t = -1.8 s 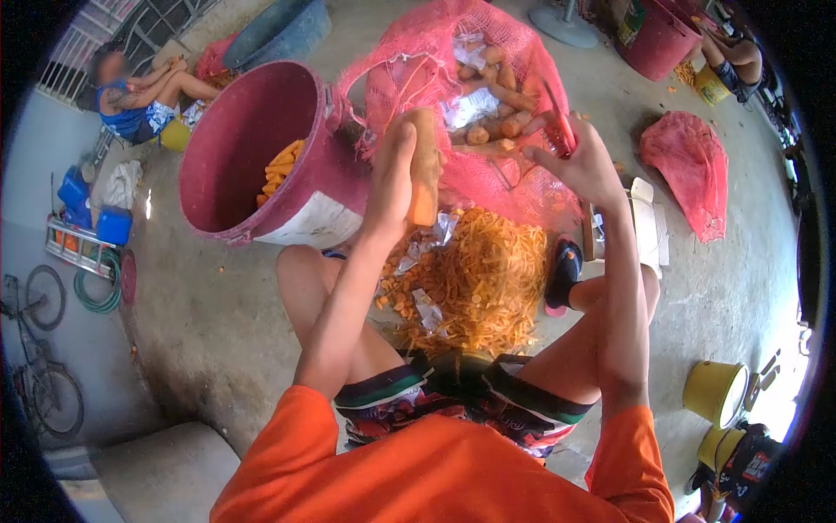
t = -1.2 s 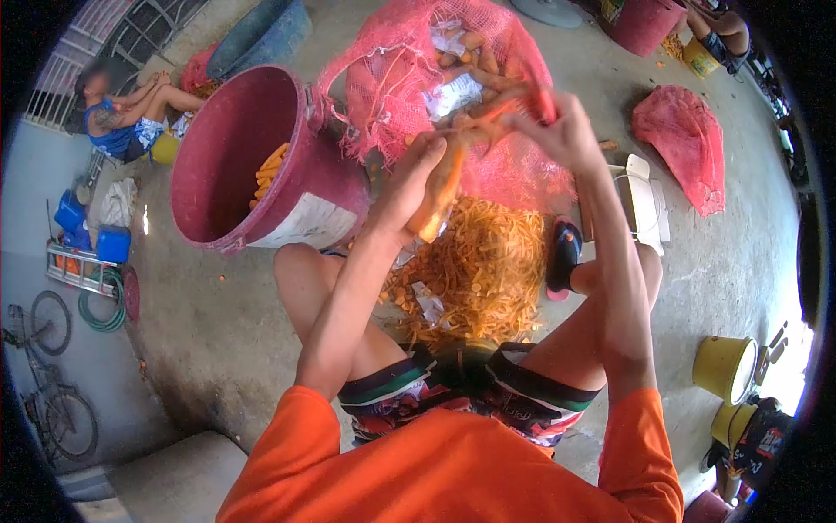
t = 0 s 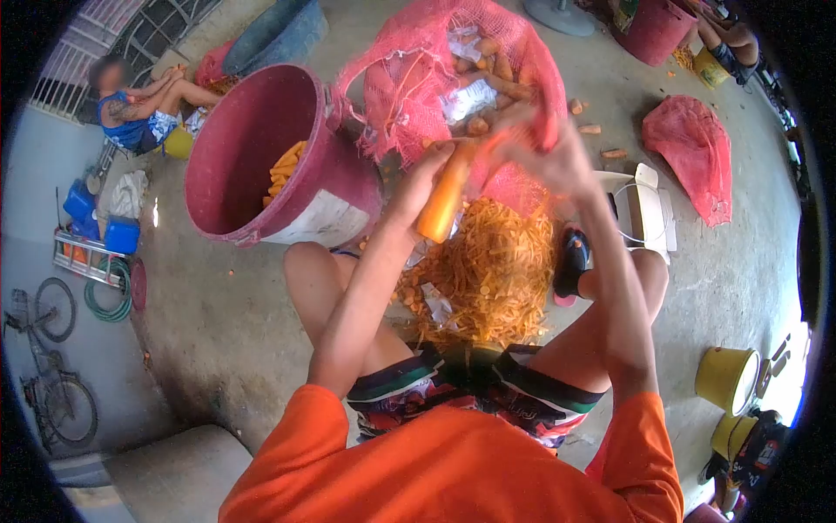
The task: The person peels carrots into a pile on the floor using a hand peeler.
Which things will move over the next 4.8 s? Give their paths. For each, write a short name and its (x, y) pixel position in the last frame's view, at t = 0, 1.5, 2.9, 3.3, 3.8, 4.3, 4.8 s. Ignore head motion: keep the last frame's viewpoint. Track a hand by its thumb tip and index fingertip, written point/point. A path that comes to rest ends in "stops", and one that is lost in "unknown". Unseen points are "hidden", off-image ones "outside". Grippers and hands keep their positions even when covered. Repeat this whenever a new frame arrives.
orange hand peeler: (494, 146) (518, 118) (507, 128) (510, 126) (468, 178) (510, 127) (474, 181)
red utility knife: (547, 124) (561, 104) (554, 102) (568, 100) (514, 157) (560, 108) (526, 150)
left hand: (446, 145)/(460, 143) (454, 157)/(470, 154) (451, 156)/(467, 154) (450, 153)/(467, 152) (452, 155)/(467, 150) (450, 159)/(468, 165) (443, 151)/(464, 155)
right hand: (502, 160)/(497, 143) (516, 132)/(514, 119) (509, 134)/(508, 123) (516, 124)/(519, 118) (486, 172)/(482, 154) (509, 137)/(506, 125) (487, 169)/(480, 157)

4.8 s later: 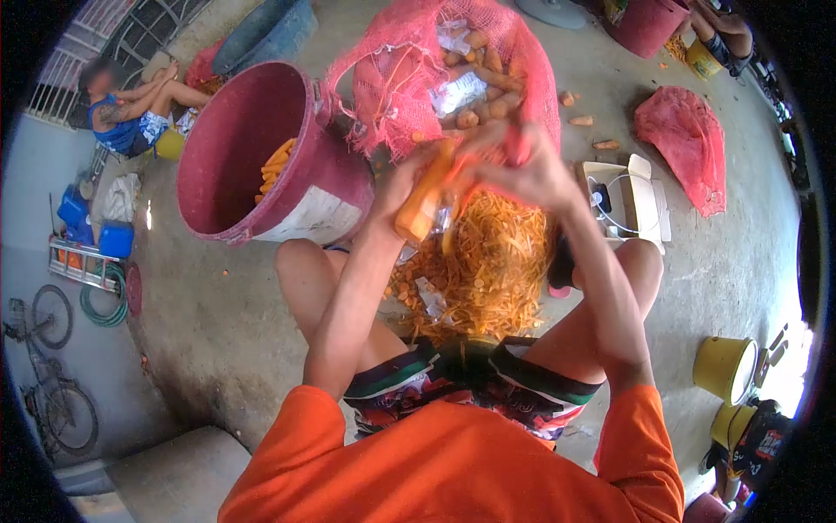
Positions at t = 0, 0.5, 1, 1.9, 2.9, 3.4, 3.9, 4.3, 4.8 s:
long thick carrot: (426, 195) (427, 200) (430, 200) (428, 202) (442, 176) (432, 168) (405, 163) (425, 166) (418, 165)
orange hand peeler: (464, 173) (462, 174) (487, 129) (461, 164) (473, 168) (501, 171) (458, 174) (459, 167) (464, 172)
red utility knife: (516, 140) (503, 146) (534, 102) (508, 129) (479, 148) (501, 128) (462, 149) (457, 151) (471, 149)
left hand: (432, 143)/(454, 147) (434, 144)/(452, 145) (434, 148)/(455, 155) (432, 148)/(453, 152) (459, 211)/(457, 179) (446, 198)/(443, 160) (431, 171)/(423, 159) (441, 185)/(438, 175) (435, 187)/(436, 178)
right hand: (477, 160)/(469, 148) (472, 161)/(466, 146) (490, 135)/(487, 121) (477, 154)/(474, 140) (486, 152)/(497, 150) (499, 147)/(513, 141) (468, 165)/(471, 150) (468, 167)/(471, 150) (480, 153)/(485, 141)

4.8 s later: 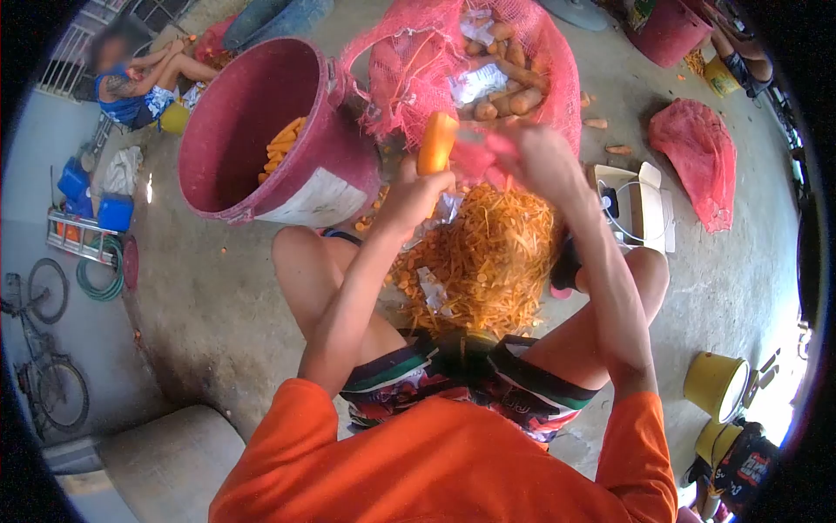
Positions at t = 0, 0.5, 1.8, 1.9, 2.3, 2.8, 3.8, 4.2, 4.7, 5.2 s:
long thick carrot: (435, 154) (446, 160) (290, 129) (248, 127) hidden hidden hidden hidden hidden hidden
short stubby carrot: hidden hidden hidden hidden (527, 101) (490, 106) (447, 132) (435, 138) (461, 164) (464, 175)
orange hand peeler: (481, 166) (526, 156) (534, 160) (537, 159) (560, 145) (524, 166) (477, 174) (522, 132) (499, 139) (492, 151)
red utility knife: (490, 143) (526, 115) (553, 113) (557, 111) (583, 108) (541, 121) (479, 150) (570, 100) (560, 101) (546, 116)
left hand: (451, 179)/(452, 170) (467, 184)/(462, 171) (271, 149)/(317, 105) (239, 139)/(287, 92) (530, 101)/(515, 86) (499, 117)/(487, 92) (453, 152)/(433, 122) (422, 123)/(432, 108) (469, 194)/(461, 131) (460, 204)/(455, 144)
right hand: (500, 148)/(505, 136) (521, 127)/(536, 126) (536, 123)/(555, 130) (544, 121)/(560, 128) (572, 111)/(582, 115) (536, 133)/(542, 126) (480, 158)/(478, 141) (529, 115)/(539, 104) (497, 134)/(499, 113) (492, 148)/(495, 121)

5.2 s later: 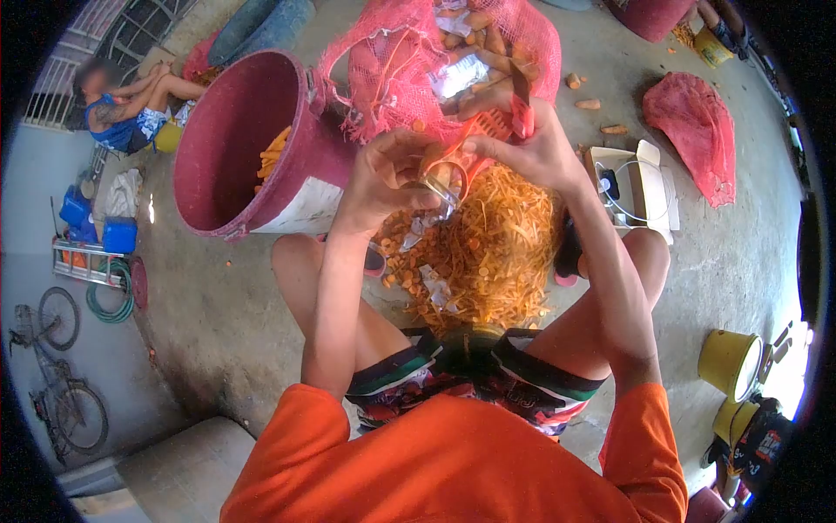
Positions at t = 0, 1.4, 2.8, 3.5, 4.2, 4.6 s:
short stubby carrot: (441, 175) (449, 171) (450, 176) (445, 177) (454, 163) (428, 187)
orange hand peeler: (468, 148) (473, 140) (480, 152) (500, 113) (486, 143) (508, 93)
red utility knife: (521, 105) (535, 97) (548, 99) (559, 72) (550, 97) (576, 71)
left hand: (439, 205)/(431, 143) (440, 209)/(442, 133) (447, 216)/(444, 137) (446, 220)/(443, 138) (456, 204)/(447, 131) (425, 221)/(439, 142)
right hand: (468, 145)/(469, 115) (481, 125)/(482, 100) (490, 126)/(489, 105) (494, 110)/(494, 87) (483, 134)/(482, 111) (523, 86)/(520, 73)

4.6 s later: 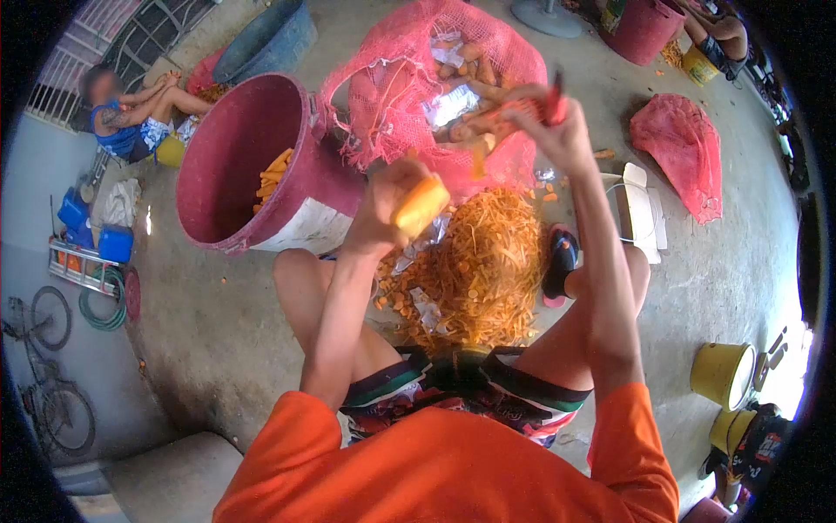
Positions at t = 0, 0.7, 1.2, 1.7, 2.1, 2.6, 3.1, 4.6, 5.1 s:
short stubby carrot: (419, 207) (445, 192) (428, 192) (427, 195) (428, 199) (430, 183) (401, 174) hidden hidden
orange hand peeler: (494, 122) (479, 153) (484, 147) (486, 130) (483, 132) (481, 151) (446, 191) (512, 157) (540, 153)
red utility knife: (555, 99) (530, 113) (556, 105) (550, 105) (545, 105) (548, 115) (468, 158) (539, 117) (555, 111)
left hand: (415, 236)/(430, 167) (446, 226)/(441, 167) (427, 229)/(434, 163) (420, 227)/(435, 159) (425, 233)/(434, 160) (428, 215)/(432, 153) (377, 153)/(415, 175) (336, 136)/(355, 127) (485, 152)/(478, 127)
right hand: (507, 115)/(504, 103) (476, 151)/(477, 133) (495, 127)/(497, 110) (494, 125)/(494, 108) (482, 133)/(484, 115) (483, 135)/(483, 112) (463, 173)/(458, 149) (523, 123)/(532, 122) (547, 123)/(553, 115)

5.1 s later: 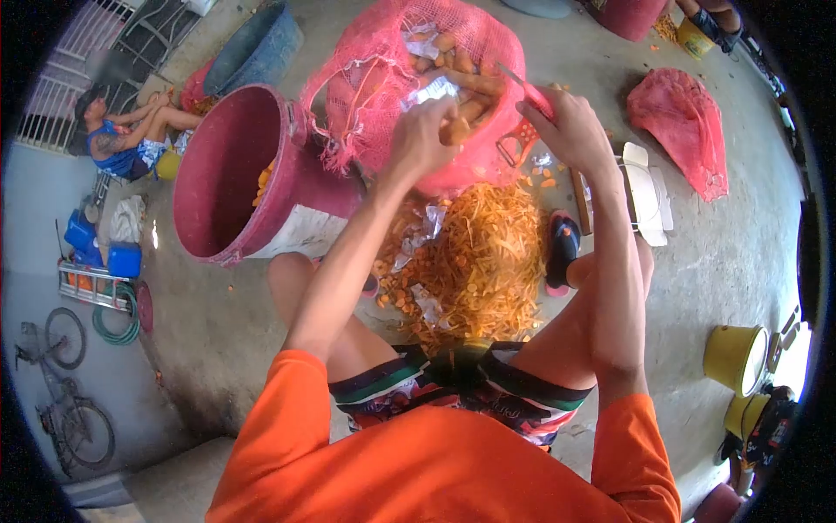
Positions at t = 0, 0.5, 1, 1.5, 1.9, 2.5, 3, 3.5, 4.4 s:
long tapered carrot: (453, 129) (351, 143) (397, 150) (393, 185) (406, 200) (404, 205) (396, 200) (401, 208) (396, 200)
orange hand peeler: (519, 141) (473, 168) (443, 177) (421, 189) (467, 113) (446, 136) (430, 172) (443, 141) (423, 153)
red utility knife: (530, 94) (487, 122) (450, 141) (465, 148) (518, 79) (488, 111) (477, 145) (485, 119) (466, 125)
left hand: (464, 145)/(455, 119) (355, 123)/(367, 120) (404, 155)/(407, 154) (385, 147)/(406, 137) (405, 161)/(419, 150) (403, 161)/(419, 151) stops
right hand: (523, 109)/(530, 99) (476, 135)/(488, 129) (444, 153)/(449, 140) (432, 179)/(420, 154) (470, 114)/(465, 93) (456, 134)/(452, 121) (438, 172)/(426, 155) (448, 147)/(443, 134) (439, 139)/(437, 124)

